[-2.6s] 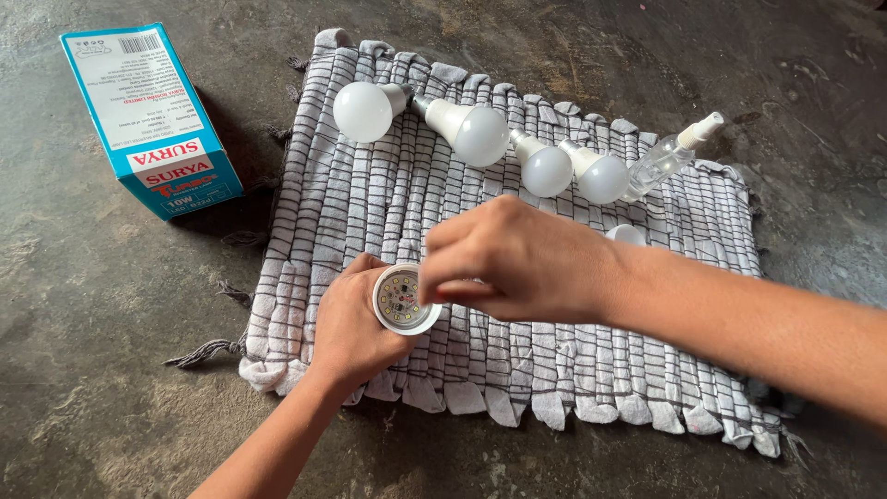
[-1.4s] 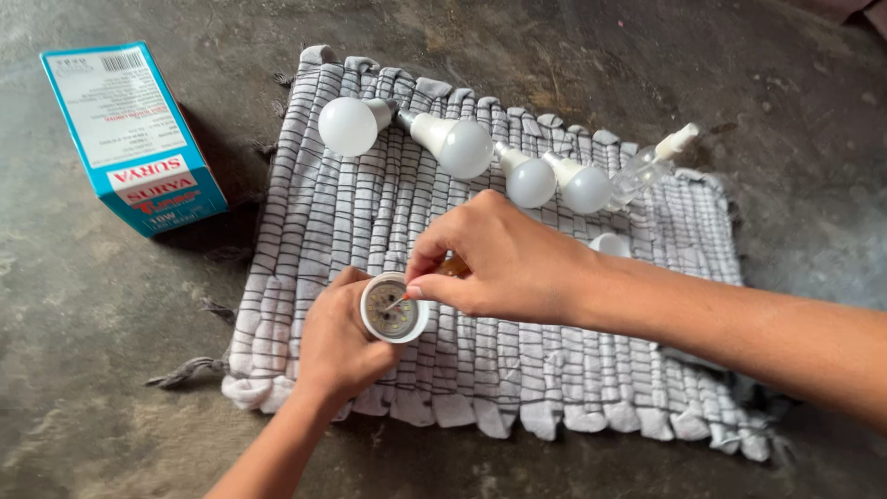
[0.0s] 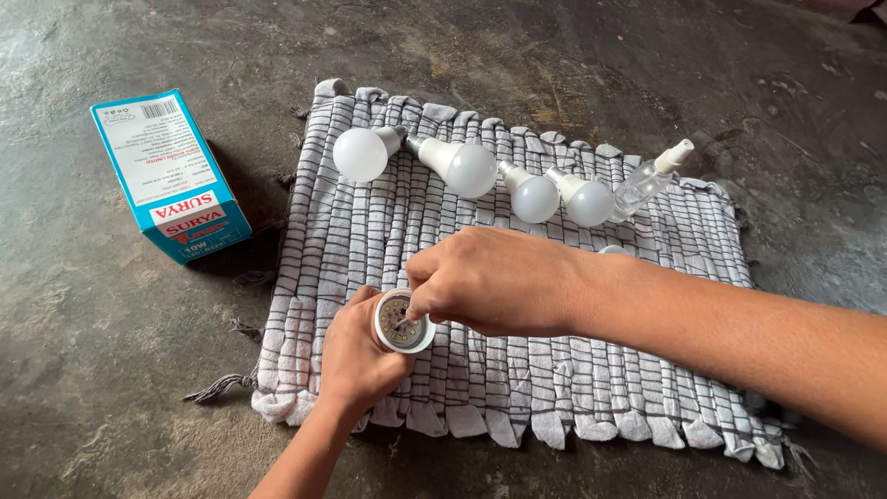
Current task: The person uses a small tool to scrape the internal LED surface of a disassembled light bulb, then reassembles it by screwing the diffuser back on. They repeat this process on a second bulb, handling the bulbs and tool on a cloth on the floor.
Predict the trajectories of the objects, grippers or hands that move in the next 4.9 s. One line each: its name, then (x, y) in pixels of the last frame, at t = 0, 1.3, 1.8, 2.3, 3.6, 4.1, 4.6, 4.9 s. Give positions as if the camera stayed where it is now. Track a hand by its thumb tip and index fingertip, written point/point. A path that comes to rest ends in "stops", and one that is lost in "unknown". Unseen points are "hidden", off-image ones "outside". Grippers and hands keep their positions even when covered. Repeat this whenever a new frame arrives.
white bulb body with exposed LED board: (403, 320) (402, 319) (404, 319) (400, 321) (396, 326) (385, 313) stops
small amber-handled screwdriver: (403, 322) (411, 325) (408, 319) (402, 322) (410, 329) (421, 314) (423, 302) (407, 315)
left hand: (415, 342)/(406, 332) (424, 331)/(408, 334) (420, 333)/(407, 335) (417, 334)/(406, 338) (421, 345)/(413, 322) (419, 336)/(411, 314) (407, 328)/(402, 312) (402, 331)/(402, 314)
right hand: (425, 316)/(421, 322) (435, 313)/(425, 320) (436, 305)/(439, 315) (420, 316)/(420, 315) (434, 317)/(414, 315) (452, 319)/(429, 321) (467, 322)/(438, 301) (452, 311)/(412, 301)

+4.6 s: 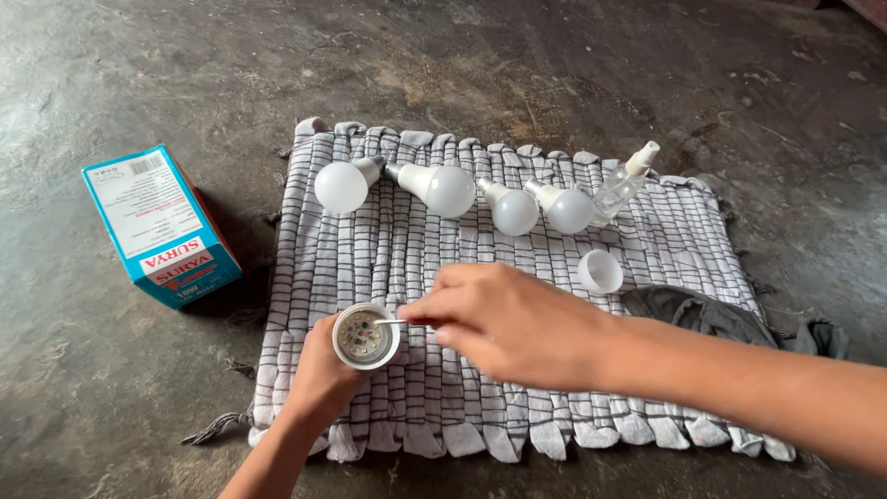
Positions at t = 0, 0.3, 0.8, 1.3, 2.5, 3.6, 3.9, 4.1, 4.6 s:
small amber-handled screwdriver: (399, 322) (383, 336) (385, 342) (375, 340) (375, 342) (368, 327) (373, 325) stops
right hand: (442, 337)/(415, 319) (427, 328)/(388, 322) (423, 339)/(402, 335) (417, 335)/(382, 334) (431, 338)/(425, 340) (401, 313)/(399, 312) (399, 313)/(405, 315) (409, 314)/(408, 317) (400, 313)/(406, 319)

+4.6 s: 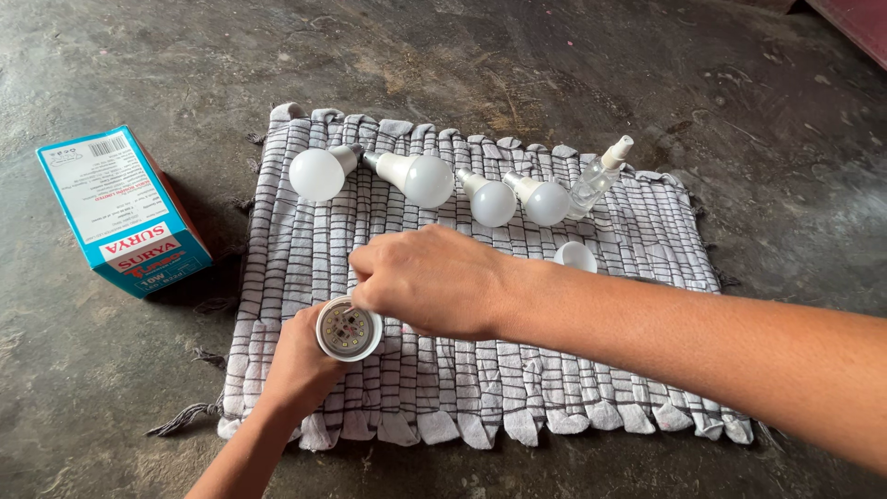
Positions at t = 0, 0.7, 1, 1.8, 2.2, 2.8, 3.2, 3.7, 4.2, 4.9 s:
white bulb body with exposed LED board: (348, 330) (353, 331) (351, 328) (352, 328) (350, 328) (354, 306) (420, 224) (410, 201) (378, 232) (336, 222)
small amber-handled screwdriver: (349, 309) (381, 330) (377, 320) (362, 313) (371, 295) (500, 340) (509, 326) (509, 326) (509, 326) hidden
left hand: (370, 342)/(361, 336) (376, 344)/(363, 329) (375, 343)/(367, 323) (372, 341)/(365, 329) (372, 345)/(362, 329) (385, 338)/(373, 309) (408, 265)/(428, 208) (454, 238)/(460, 199) (385, 284)/(389, 254) (387, 243)/(390, 242)
right hand: (378, 301)/(384, 307) (422, 311)/(419, 317) (396, 316)/(375, 315) (402, 300)/(392, 309) (394, 297)/(387, 295) (503, 325)/(462, 295) (475, 232)/(469, 216) (485, 216)/(468, 163) (469, 249)/(469, 215) (423, 302)/(439, 305)

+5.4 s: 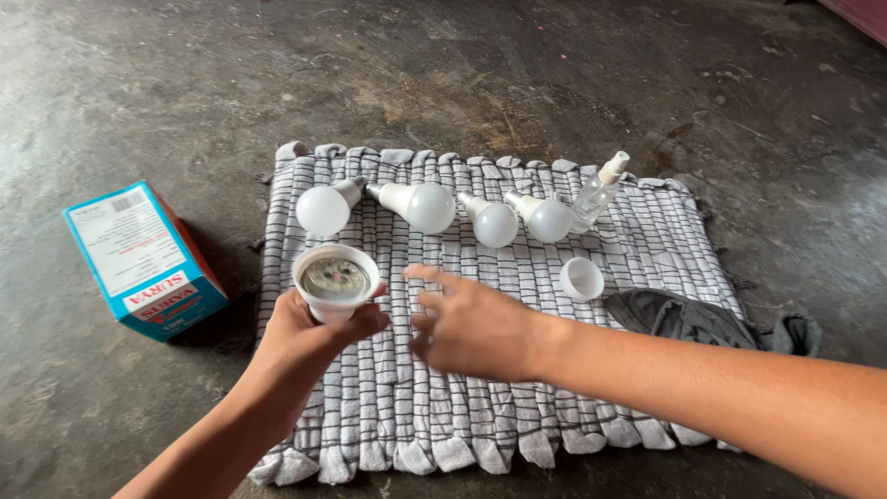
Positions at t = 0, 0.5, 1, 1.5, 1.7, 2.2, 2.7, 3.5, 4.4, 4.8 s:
white bulb body with exposed LED board: (335, 283) (375, 309) (372, 317) (372, 291) (372, 290) (370, 293) (364, 283) (367, 279) (365, 268) (367, 270)
small amber-handled screwdriver: hidden (484, 329) (468, 254) (405, 256) (398, 256) (388, 242) (460, 220) (464, 215) stops
left hand: (387, 314)/(383, 294) (351, 293)/(383, 299) (366, 313)/(383, 291) (369, 300)/(390, 265) (372, 307)/(383, 261) (364, 311)/(376, 249) (350, 288)/(381, 244) (361, 296)/(366, 229) (352, 276)/(374, 231) (350, 274)/(355, 224)
right hand: (435, 343)/(440, 345) (496, 341)/(497, 321) (479, 267)/(453, 260) (457, 296)/(417, 264) (453, 297)/(419, 266) (439, 273)/(415, 252) (452, 249)/(420, 246) (455, 231)/(428, 230) (453, 217)/(480, 234) (462, 221)/(422, 216)

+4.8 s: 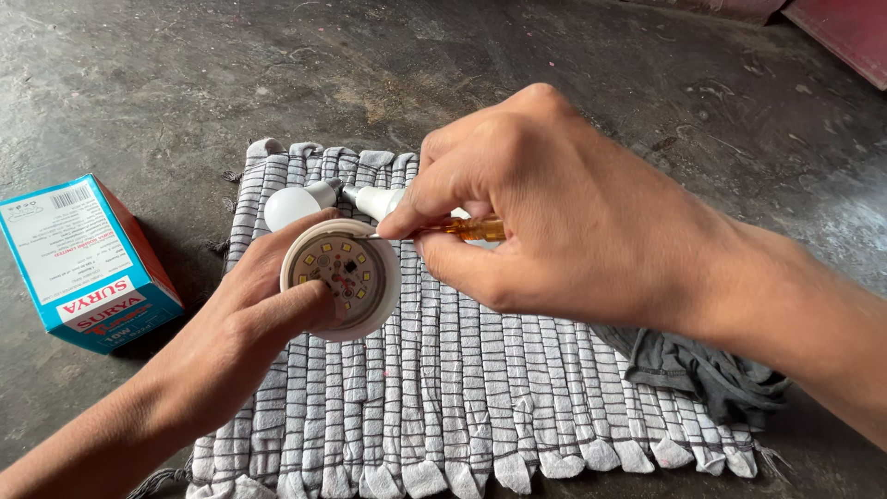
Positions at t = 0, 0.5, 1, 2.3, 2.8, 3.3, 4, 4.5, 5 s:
white bulb body with exposed LED board: (341, 279) (340, 282) (346, 281) (341, 250) (324, 265) (313, 316) (292, 301) (271, 282) (291, 251)
small amber-handled screwdriver: (443, 229) (453, 219) (373, 235) (361, 213) (388, 238) (414, 261) (382, 282) (329, 299) (235, 300)
left hand: (320, 284)/(330, 228) (318, 277)/(338, 225) (330, 287)/(360, 238) (339, 266)/(359, 244) (260, 174)/(300, 258) (278, 208)/(353, 258) (259, 198)/(353, 276) (217, 211)/(302, 245) (222, 193)/(314, 237)
right hand: (443, 237)/(400, 228) (439, 235)/(393, 220) (425, 253)/(407, 245) (418, 239)/(393, 214) (441, 236)/(432, 245) (408, 291)/(377, 289) (384, 316)/(348, 320) (340, 312)/(294, 326) (332, 320)/(294, 296)

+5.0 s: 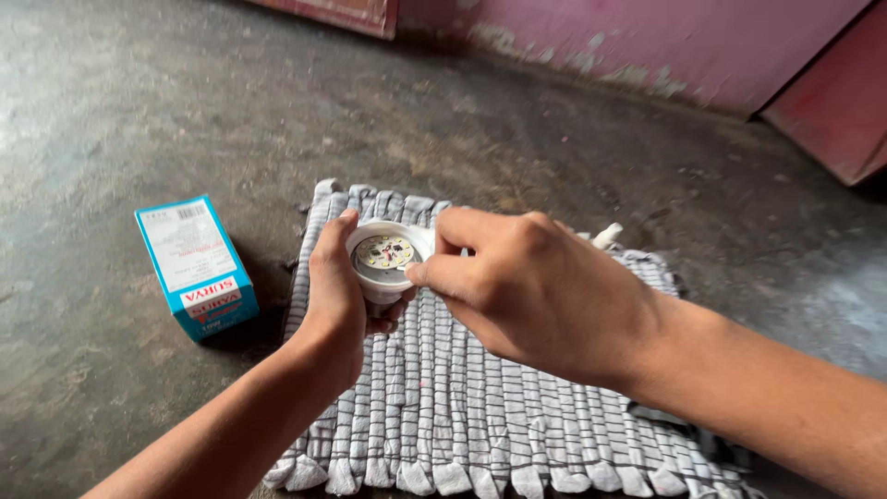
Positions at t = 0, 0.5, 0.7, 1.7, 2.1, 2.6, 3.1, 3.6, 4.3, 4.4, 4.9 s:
white bulb body with exposed LED board: (385, 261) (406, 247) (390, 250) (408, 319) (421, 320) (424, 336) (378, 352) (393, 350) (407, 325) (413, 326) (401, 336)
small amber-handled screwdriver: (402, 269) (497, 271) (488, 285) (488, 345) (492, 345) (501, 356) (512, 366) stops
left hand: (347, 214)/(401, 252) (380, 200)/(429, 230) (361, 206)/(412, 240) (414, 327)/(395, 304) (426, 339)/(413, 303) (432, 370)/(438, 302) (404, 366)/(400, 348) (403, 362)/(407, 336) (409, 363)/(406, 341) (413, 364)/(413, 344) (420, 366)/(416, 346)
right hand: (446, 294)/(424, 276) (500, 305)/(459, 274) (492, 323)/(455, 284) (477, 332)/(484, 318) (480, 331)/(486, 318) (443, 338)/(433, 328) (384, 364)/(379, 344) (491, 362)/(500, 322) (542, 365)/(556, 341) (565, 337)/(582, 309) (563, 346)/(577, 315)

